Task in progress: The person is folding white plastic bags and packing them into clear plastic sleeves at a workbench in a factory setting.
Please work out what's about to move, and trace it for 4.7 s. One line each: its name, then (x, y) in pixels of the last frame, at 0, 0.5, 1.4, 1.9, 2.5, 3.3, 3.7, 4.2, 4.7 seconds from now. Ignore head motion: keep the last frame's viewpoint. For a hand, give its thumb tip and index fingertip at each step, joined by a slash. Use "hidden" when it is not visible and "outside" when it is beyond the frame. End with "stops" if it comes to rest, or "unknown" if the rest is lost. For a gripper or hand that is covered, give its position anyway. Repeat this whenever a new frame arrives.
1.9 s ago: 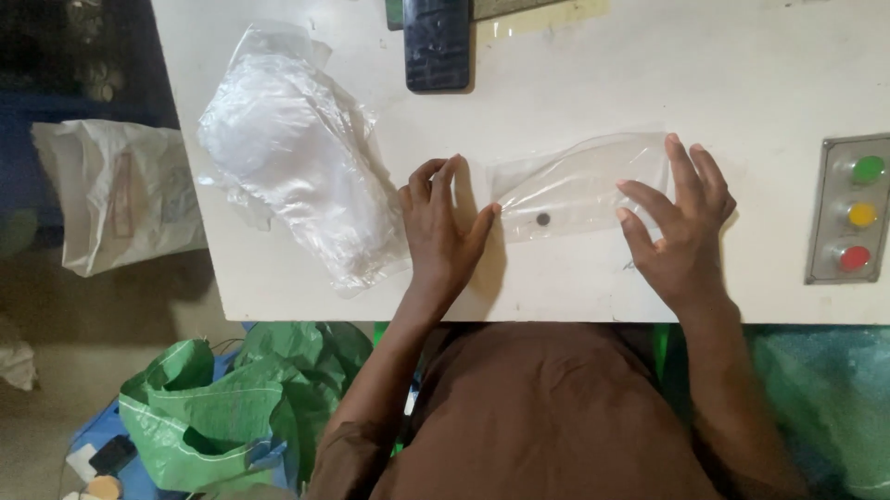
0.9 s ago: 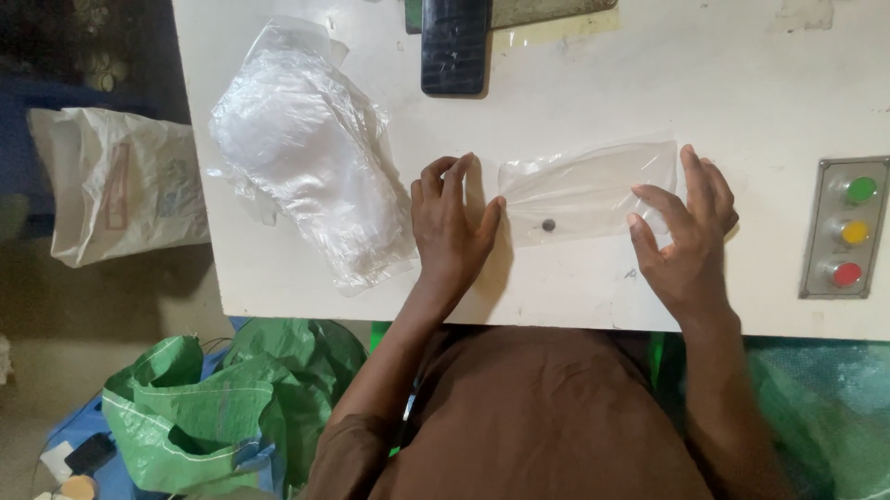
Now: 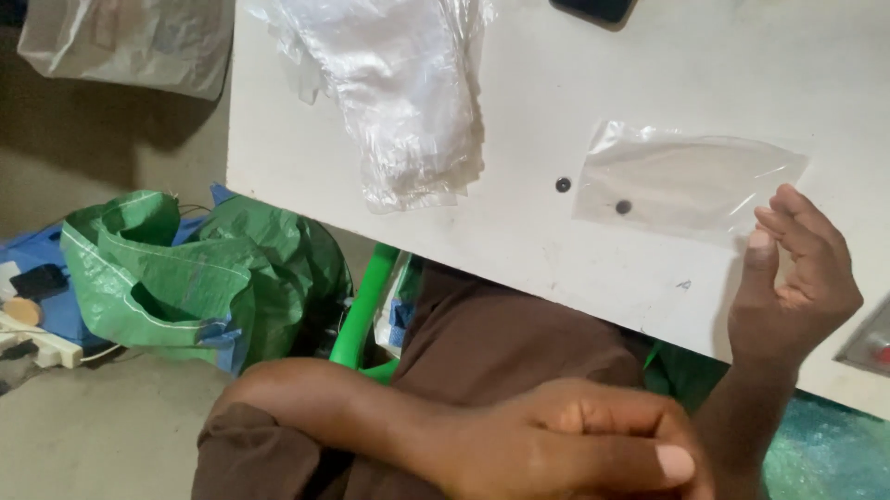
bundle of white plastic bags: hidden hidden hidden hidden outside (789, 167) (853, 283) (859, 203) (554, 371)
left hand: (673, 453)/(703, 493) outside outside outside outside (738, 226)/(766, 165) (729, 145)/(790, 51) (787, 268)/(736, 124) (547, 372)/(567, 338)
right hand: (768, 229)/(764, 211) (811, 254)/(810, 229) outside outside outside (880, 328)/outside outside (861, 218)/outside (608, 363)/(593, 356)

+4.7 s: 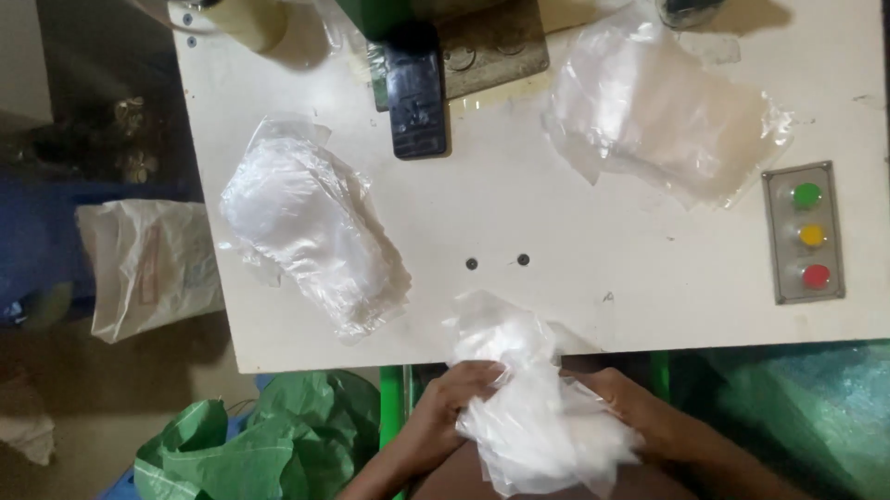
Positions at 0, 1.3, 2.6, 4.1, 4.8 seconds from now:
bundle of white plastic bags: (535, 414) (487, 278) (489, 324) (482, 234) (523, 252)
clear plastic sleeve: hidden hidden (372, 268) (475, 232) (523, 252)
left hand: (502, 414)/(508, 377) (431, 280)/(439, 235) (443, 293)/(431, 283) (532, 300)/(542, 295) (517, 258)/(504, 206)
right hand: (595, 387)/(588, 387) (510, 323)/(525, 239) (488, 319)/(467, 269) (546, 267)/(542, 284) (549, 233)/(539, 226)

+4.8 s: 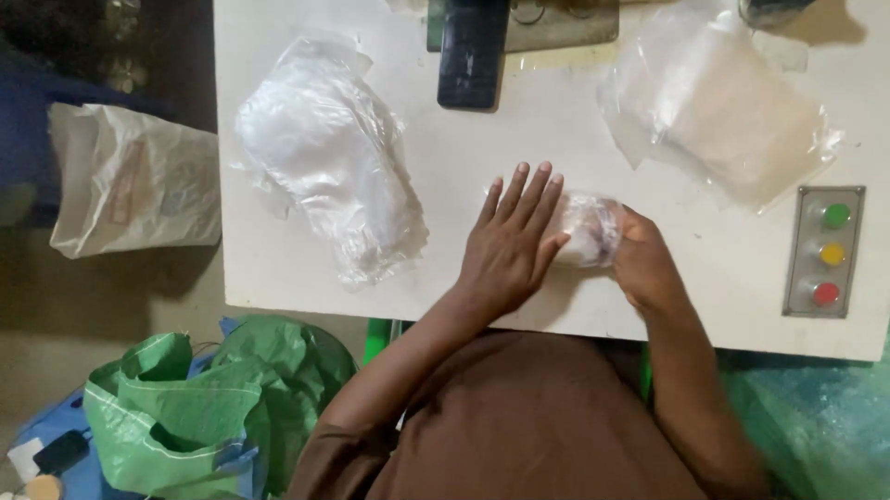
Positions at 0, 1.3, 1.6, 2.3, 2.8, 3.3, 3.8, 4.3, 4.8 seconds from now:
bundle of white plastic bags: (563, 229) (554, 261) (548, 299) (547, 194) (571, 244) (628, 216) (645, 306) (621, 280) (621, 280)
bundle of white plastic bags: (716, 108) (716, 108) (716, 108) (716, 108) (716, 108) (716, 108) (716, 108) (683, 105) (564, 356)
clear plastic sleeve: (563, 229) (554, 261) (548, 299) (547, 194) (571, 244) (628, 216) (645, 306) (621, 280) (621, 280)
left hand: (564, 233)/(560, 177) (544, 252)/(543, 217) (537, 282)/(535, 273) (498, 217)/(538, 205) (526, 265)/(561, 258) (610, 250)/(633, 256) (612, 272)/(629, 263) (789, 116)/(668, 117) (543, 307)/(569, 293)
right hand: (590, 215)/(578, 208) (571, 250)/(575, 215) (556, 275)/(549, 281) outside outside (630, 252)/(637, 255) (625, 266)/(672, 255) (698, 56)/(725, 53) (635, 359)/(596, 340)

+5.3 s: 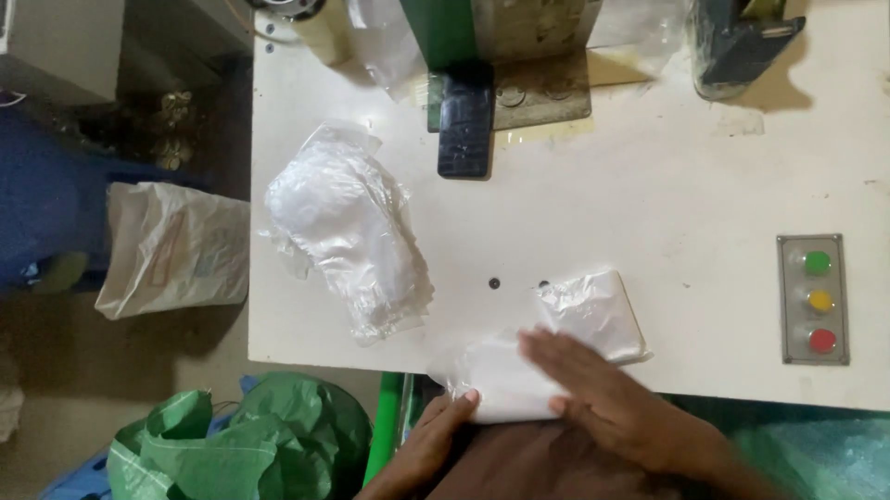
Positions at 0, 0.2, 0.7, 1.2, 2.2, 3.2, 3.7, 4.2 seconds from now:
bundle of white plastic bags: (503, 378) (496, 404) (544, 302) (539, 324) (543, 252) (538, 233) (535, 222) (558, 284)
clear plastic sleeve: hidden hidden hidden hidden (352, 264) (444, 287) (510, 229) (550, 290)
left hand: (472, 393)/(478, 396) (439, 404)/(461, 395) (466, 302)/(446, 263) (421, 318)/(419, 258) (374, 272)/(361, 289) (502, 325)/(499, 309) (576, 289)/(576, 271) (551, 306)/(542, 251)
right hand: (551, 403)/(522, 344) (532, 421)/(498, 394) (546, 311)/(545, 310) (539, 330)/(534, 312) (533, 287)/(543, 257) unknown

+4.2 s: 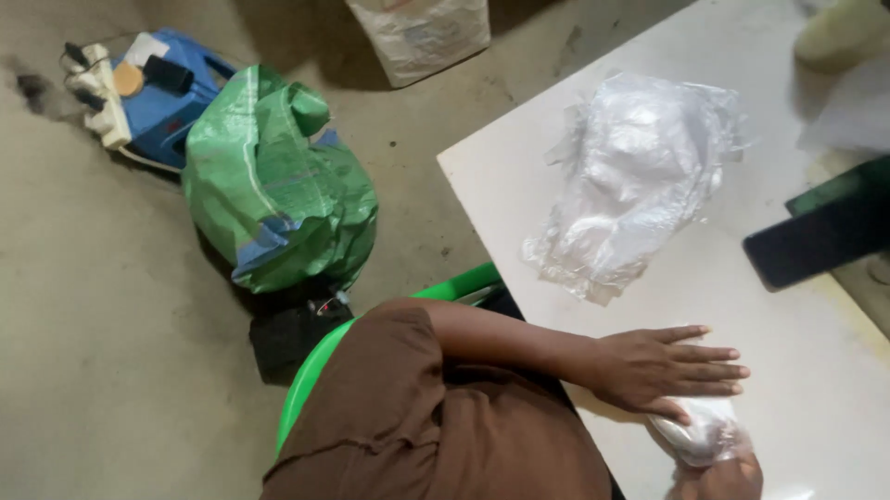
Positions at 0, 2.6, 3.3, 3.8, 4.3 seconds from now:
bundle of white plastic bags: (695, 410) (670, 438) (760, 419) (798, 460) outside
clear plastic sleeve: (695, 410) (670, 438) (760, 419) (798, 460) outside
left hand: (692, 423)/(742, 388) (691, 386)/(712, 375) (718, 404)/(739, 422) (756, 447)/(771, 462) outside
right hand: (709, 423)/(706, 409) (722, 435)/(727, 451) outside outside outside

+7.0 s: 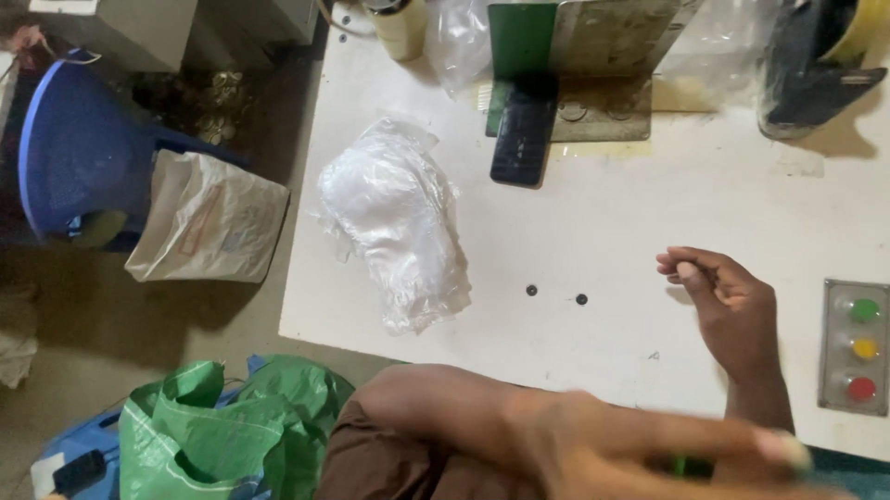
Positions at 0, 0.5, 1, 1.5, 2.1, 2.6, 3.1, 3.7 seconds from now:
bundle of white plastic bags: hidden outside outside (448, 58) (600, 294) (578, 445) (548, 393) (552, 335)
bundle of white plastic bags: hidden (710, 12) outside (743, 202) (730, 212) stops
left hand: outside (414, 43)/(432, 59) outside (475, 100)/(446, 82) (554, 308)/(553, 263) (536, 407)/(544, 400) (520, 391)/(518, 423) (532, 310)/(527, 284)
right hand: (684, 264)/(671, 253) (787, 55)/(726, 85) (680, 6)/(682, 8) (769, 214)/(757, 202) (619, 298)/(616, 288) (591, 445)/(571, 418) (578, 415)/(544, 382) (569, 334)/(565, 316)

